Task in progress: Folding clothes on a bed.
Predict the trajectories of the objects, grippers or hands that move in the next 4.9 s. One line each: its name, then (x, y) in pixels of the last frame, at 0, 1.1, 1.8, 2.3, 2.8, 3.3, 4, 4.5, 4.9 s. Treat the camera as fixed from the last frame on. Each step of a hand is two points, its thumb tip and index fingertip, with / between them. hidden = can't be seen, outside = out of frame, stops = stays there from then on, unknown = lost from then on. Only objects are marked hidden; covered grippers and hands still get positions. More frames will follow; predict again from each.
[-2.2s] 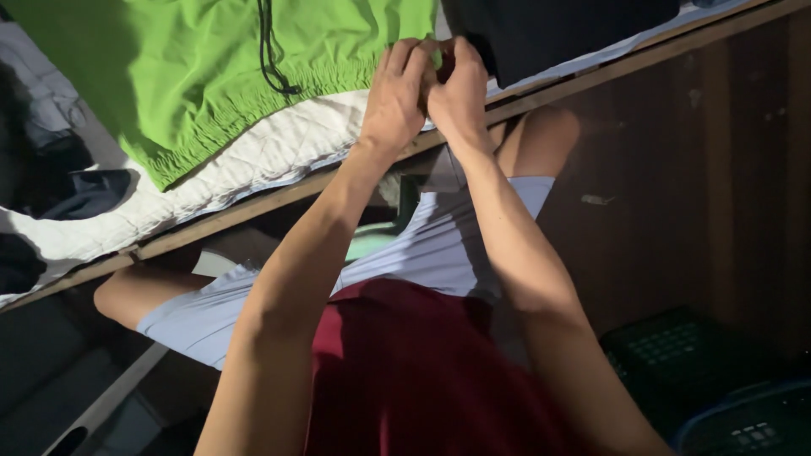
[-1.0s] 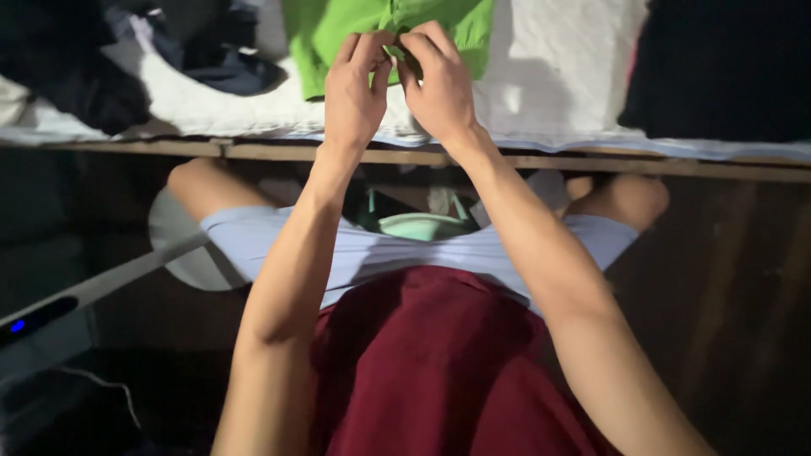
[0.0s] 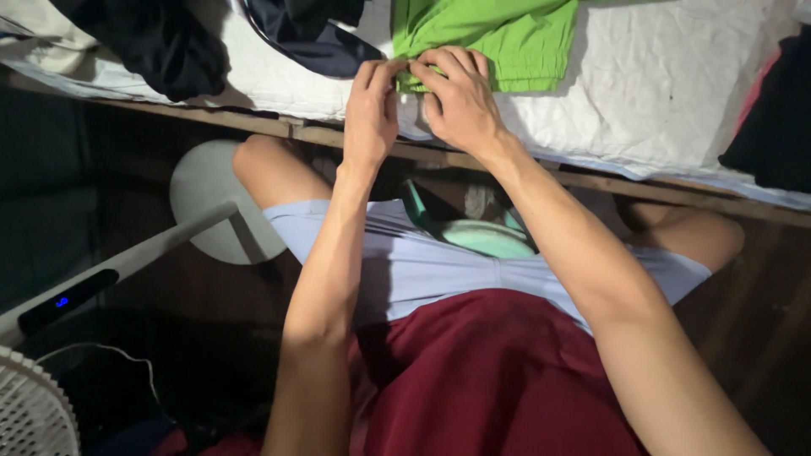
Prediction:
lime green shorts: (488, 35) (486, 15) outside outside outside outside (551, 14) (537, 28) (540, 69)
left hand: (388, 94)/(401, 58) (413, 78)/(424, 40) (485, 5)/outside outside outside outside (451, 84)/(467, 67) (461, 79)/(465, 57) (473, 71)/(460, 47)
right hand: (431, 97)/(416, 68) (521, 78)/(513, 33) (685, 10)/outside outside outside outside (615, 112)/(602, 87) (594, 124)/(597, 85) (602, 110)/(605, 88)

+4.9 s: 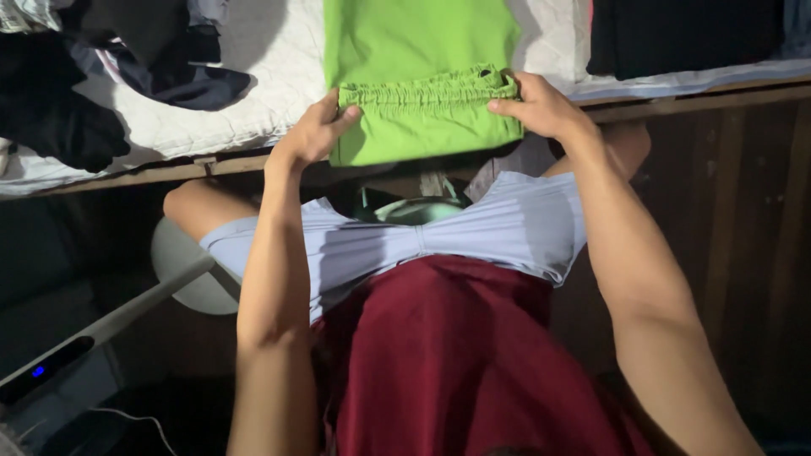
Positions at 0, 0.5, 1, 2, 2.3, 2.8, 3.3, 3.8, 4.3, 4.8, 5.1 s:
lime green shorts: (422, 82) (431, 66) (435, 57) (435, 54) (436, 56) (434, 46) (437, 33) (462, 6) outside outside outside
left hand: (358, 105)/(344, 85) (350, 25)/(341, 11) outside (377, 12)/outside (362, 7)/outside (350, 7)/outside (353, 20)/outside (372, 4)/outside outside outside outside
right hand: (492, 103)/(491, 80) (500, 25)/(505, 7) outside outside outside outside outside outside outside outside outside

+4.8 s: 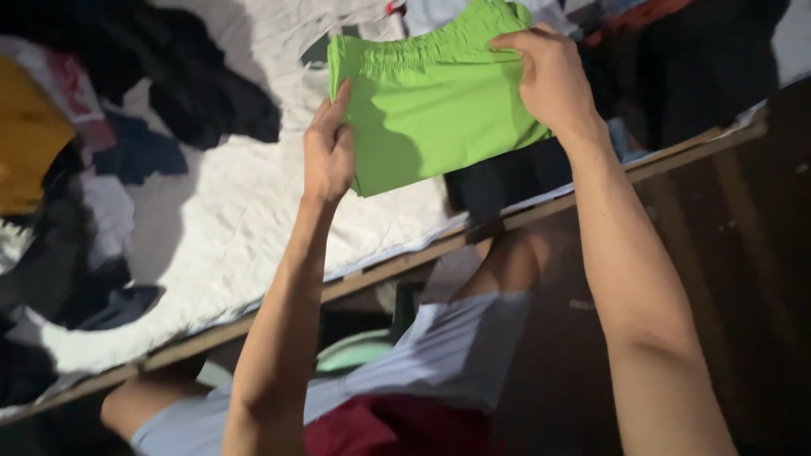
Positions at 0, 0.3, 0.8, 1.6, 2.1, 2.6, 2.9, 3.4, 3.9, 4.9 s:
lime green shorts: (437, 104) (454, 68) (474, 31) (486, 9) (487, 12) (506, 18) stops
left hand: (343, 132)/(350, 82) (366, 82)/(369, 31) (386, 27)/outside (403, 10)/outside (417, 31)/outside (419, 44)/outside (404, 74)/(403, 27) (313, 156)/(297, 121) (208, 296)/(183, 268) outside
right hand: (528, 54)/(498, 39) outside outside outside outside (504, 3)/outside (449, 45)/(449, 29) (345, 129)/(339, 117) (223, 266)/(216, 259) outside

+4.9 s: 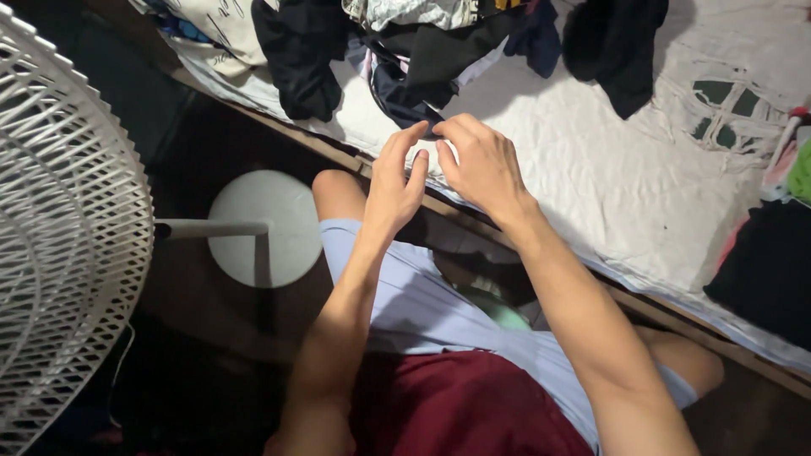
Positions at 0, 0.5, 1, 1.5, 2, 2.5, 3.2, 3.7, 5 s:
yellow shorts with black panels: (506, 4) (506, 4) (506, 4) (506, 4) (506, 4) (469, 44) (468, 164) (478, 160) (479, 185)
left hand: (423, 152)/(424, 125) (401, 118)/(403, 88) (387, 77)/(390, 46) (400, 53)/(404, 24) (412, 46)/(413, 18) (428, 59)/(396, 7) (434, 106)/(427, 104) (445, 126)/(441, 97) (436, 169)/(455, 147)
right hand: (443, 142)/(439, 131) (421, 107)/(420, 89) (409, 71)/(408, 36) (421, 49)/outside (431, 29)/outside (452, 34)/(460, 28) (489, 54)/(497, 82) (541, 101)/(569, 80) (537, 191)/(542, 186)

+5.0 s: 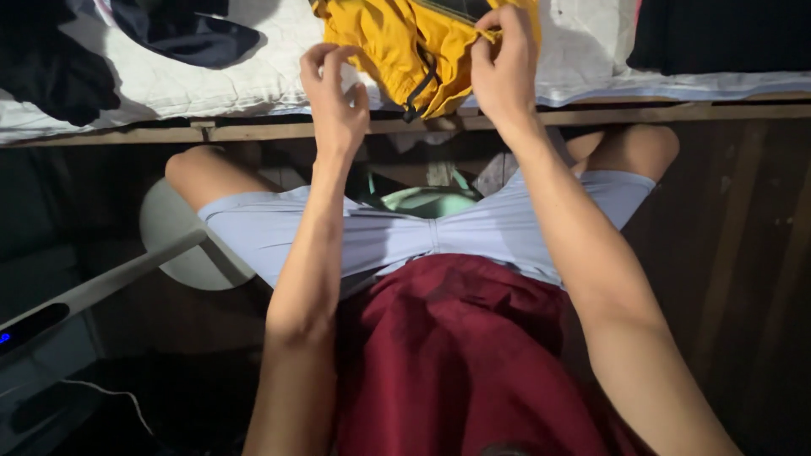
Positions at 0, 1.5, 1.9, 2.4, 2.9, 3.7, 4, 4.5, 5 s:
yellow shorts with black panels: (424, 48) (424, 74) (415, 74) (425, 71) (431, 58) (421, 42) (452, 1) outside outside
left hand: (355, 90)/(356, 52) (345, 79)/(330, 55) (298, 97)/(302, 67) (311, 92)/(338, 71) (317, 98)/(335, 75) (243, 6)/(232, 16) outside outside unknown
right hand: (482, 39)/(485, 30) (525, 79)/(509, 78) (532, 108)/(505, 116) (518, 80)/(506, 67) (514, 94)/(494, 69) outside/(565, 1) outside outside unknown

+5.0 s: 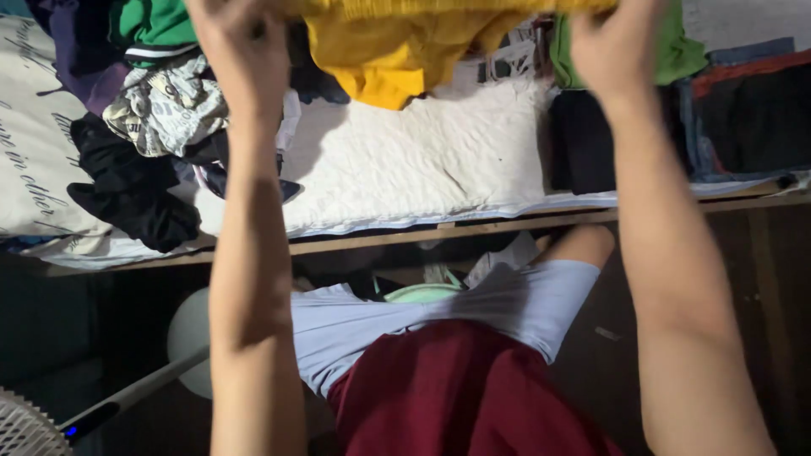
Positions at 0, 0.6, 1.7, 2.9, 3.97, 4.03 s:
yellow shorts with black panels: (433, 121) (435, 133) (440, 156) (385, 165) (362, 161) (362, 158)

